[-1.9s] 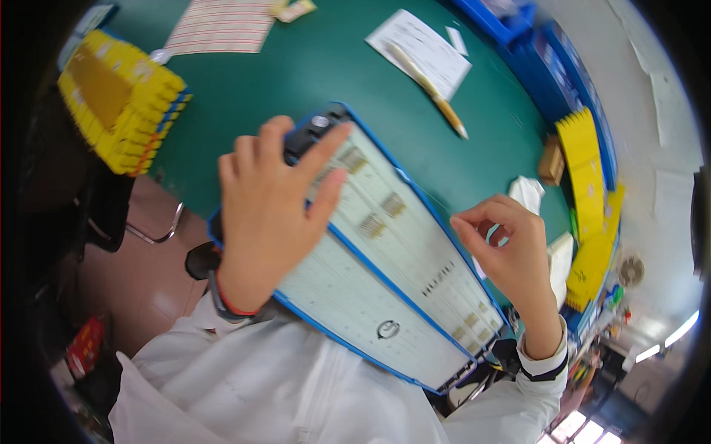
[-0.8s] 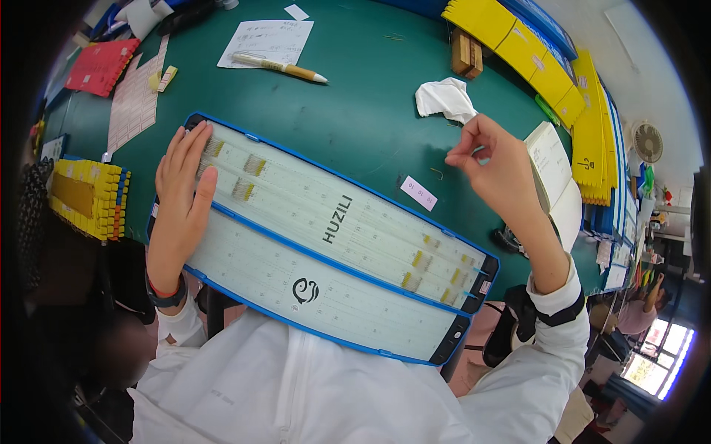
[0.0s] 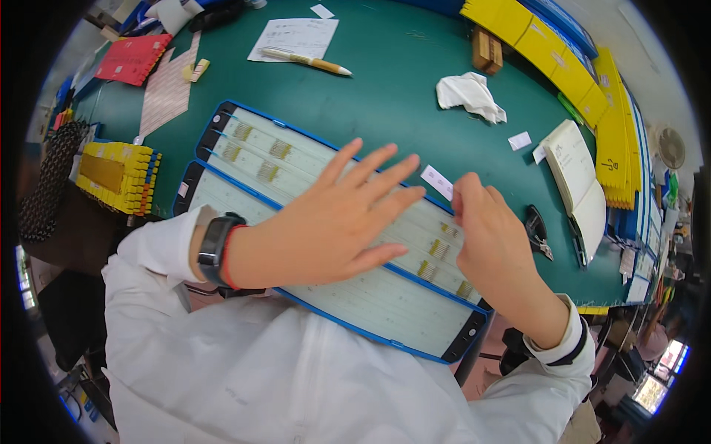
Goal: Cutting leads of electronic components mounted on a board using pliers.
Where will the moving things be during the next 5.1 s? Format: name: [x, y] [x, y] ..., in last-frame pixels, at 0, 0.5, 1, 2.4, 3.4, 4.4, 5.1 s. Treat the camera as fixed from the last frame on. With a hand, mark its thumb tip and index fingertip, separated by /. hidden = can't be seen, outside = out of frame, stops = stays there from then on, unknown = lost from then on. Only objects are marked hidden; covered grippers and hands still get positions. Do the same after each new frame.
black-handled pliers: [538, 231] [541, 232] [544, 233] [490, 215] [489, 212] [514, 217] [514, 217]
left hand: [388, 238]/[414, 184] [385, 281]/[426, 213] [382, 281]/[415, 210] [398, 278]/[423, 208] [399, 280]/[416, 219] [398, 277]/[397, 241] [392, 274]/[378, 245]
right hand: [470, 234]/[464, 209] [506, 241]/[516, 210] [516, 239]/[551, 208] [533, 201]/[527, 210] [535, 202]/[531, 212] [502, 183]/[502, 160] [536, 186]/[535, 171]

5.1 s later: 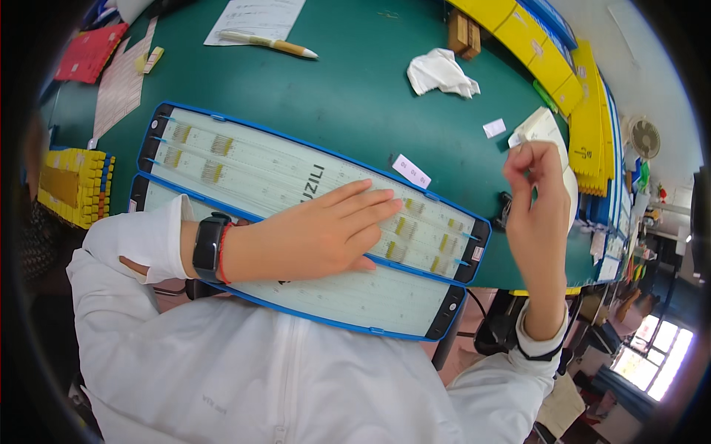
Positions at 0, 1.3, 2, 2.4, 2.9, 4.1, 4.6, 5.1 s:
black-handled pliers: [503, 211] [503, 216] [551, 236] [508, 248] [499, 254] [498, 258] stops
left hand: [364, 270]/[349, 242] [375, 277]/[420, 222] [390, 297]/[428, 239] [398, 296]/[431, 234] stops
right hand: [515, 179]/[517, 164] [464, 214]/[498, 191] [532, 232]/[567, 221] [541, 254]/[539, 237] [543, 252]/[523, 250] stops

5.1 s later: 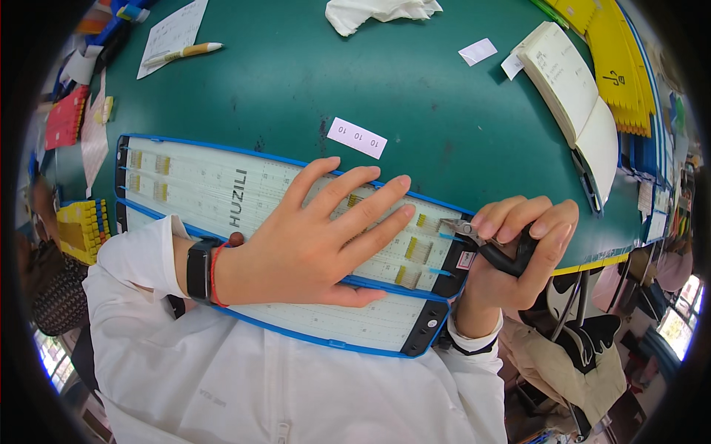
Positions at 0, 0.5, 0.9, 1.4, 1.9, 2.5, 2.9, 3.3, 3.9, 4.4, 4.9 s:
black-handled pliers: [493, 242] [495, 245] [526, 259] [523, 204] stops
thin fishing line with gold hooks: hidden hidden hidden hidden hidden hidden hidden outside hidden hidden [184, 124]
right hand: [574, 228]/[541, 228] [573, 233]/[542, 229] [593, 266]/[566, 246] [621, 263]/[628, 259] [610, 253]/[613, 255] [609, 276]/[606, 276] outside unknown

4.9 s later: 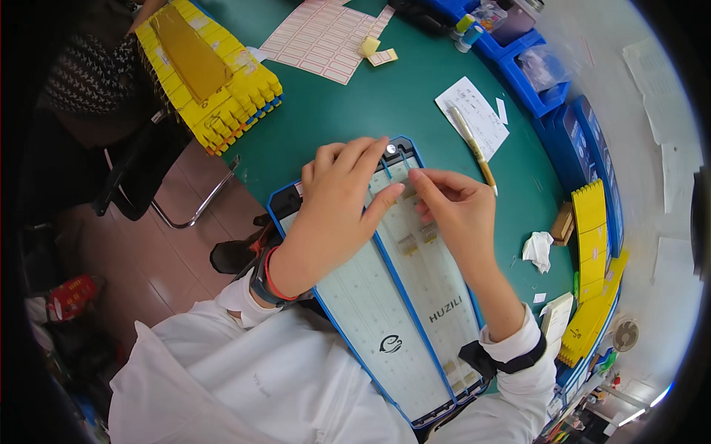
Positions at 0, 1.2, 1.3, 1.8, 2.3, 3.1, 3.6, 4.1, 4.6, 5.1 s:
black-handled pliers: [504, 366] [504, 366] [504, 366] [504, 366] [504, 366] [504, 366] [511, 351] [516, 347] [513, 346] [524, 364]
thin fishing line with gold hooks: [409, 170] [446, 241] [457, 262] [497, 258] [533, 284] stops
left hand: [394, 190]/[382, 144] [399, 216]/[408, 166] [398, 217]/[407, 169] [388, 200]/[390, 154] [383, 181]/[391, 140] [417, 372]/[465, 333] [427, 360]/[471, 321] [435, 357]/[476, 317] [426, 355]/[472, 315] [433, 357]/[479, 318]
right hand: [416, 174]/[415, 177] [456, 250]/[458, 244] [466, 270]/[470, 264] [517, 261]/[520, 255] [540, 326]/[552, 311] [484, 352]/[501, 336] [497, 343]/[525, 338] [508, 335]/[531, 338] [506, 334]/[529, 337] [536, 383]/[546, 366]

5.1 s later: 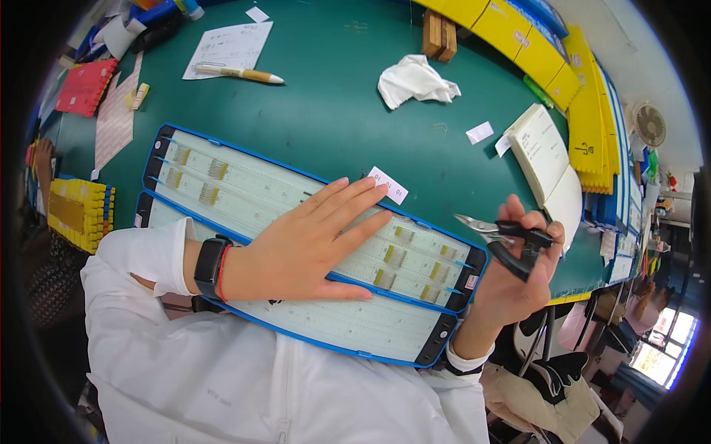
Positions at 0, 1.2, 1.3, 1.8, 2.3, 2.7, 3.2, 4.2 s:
black-handled pliers: [511, 241] [468, 254] stops
right hand: [545, 264]/[554, 226] [514, 224]/[502, 228] [511, 223]/[500, 227] [509, 225]/[502, 232] [504, 225]/[500, 228] [506, 222]/[500, 226] [517, 230]/[504, 237] [506, 237]/[504, 229]

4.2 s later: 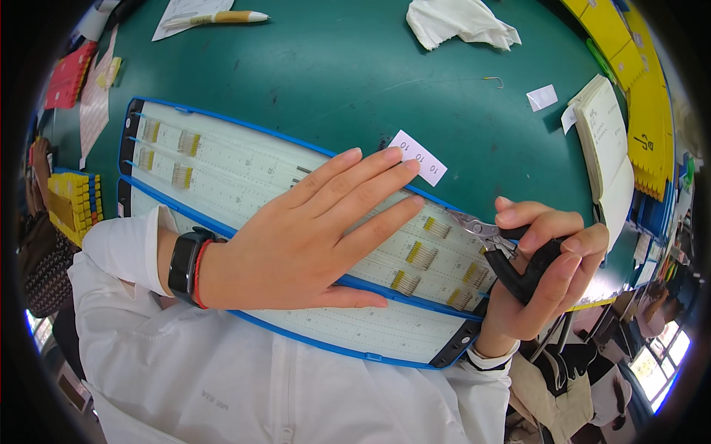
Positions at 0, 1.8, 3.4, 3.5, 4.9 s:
black-handled pliers: [507, 252] [498, 257] [509, 262] [508, 261] [593, 259]
right hand: [573, 265]/[567, 242] [558, 281]/[559, 251] [580, 252]/[575, 251] [579, 252]/[574, 251] [570, 221]/[586, 224]

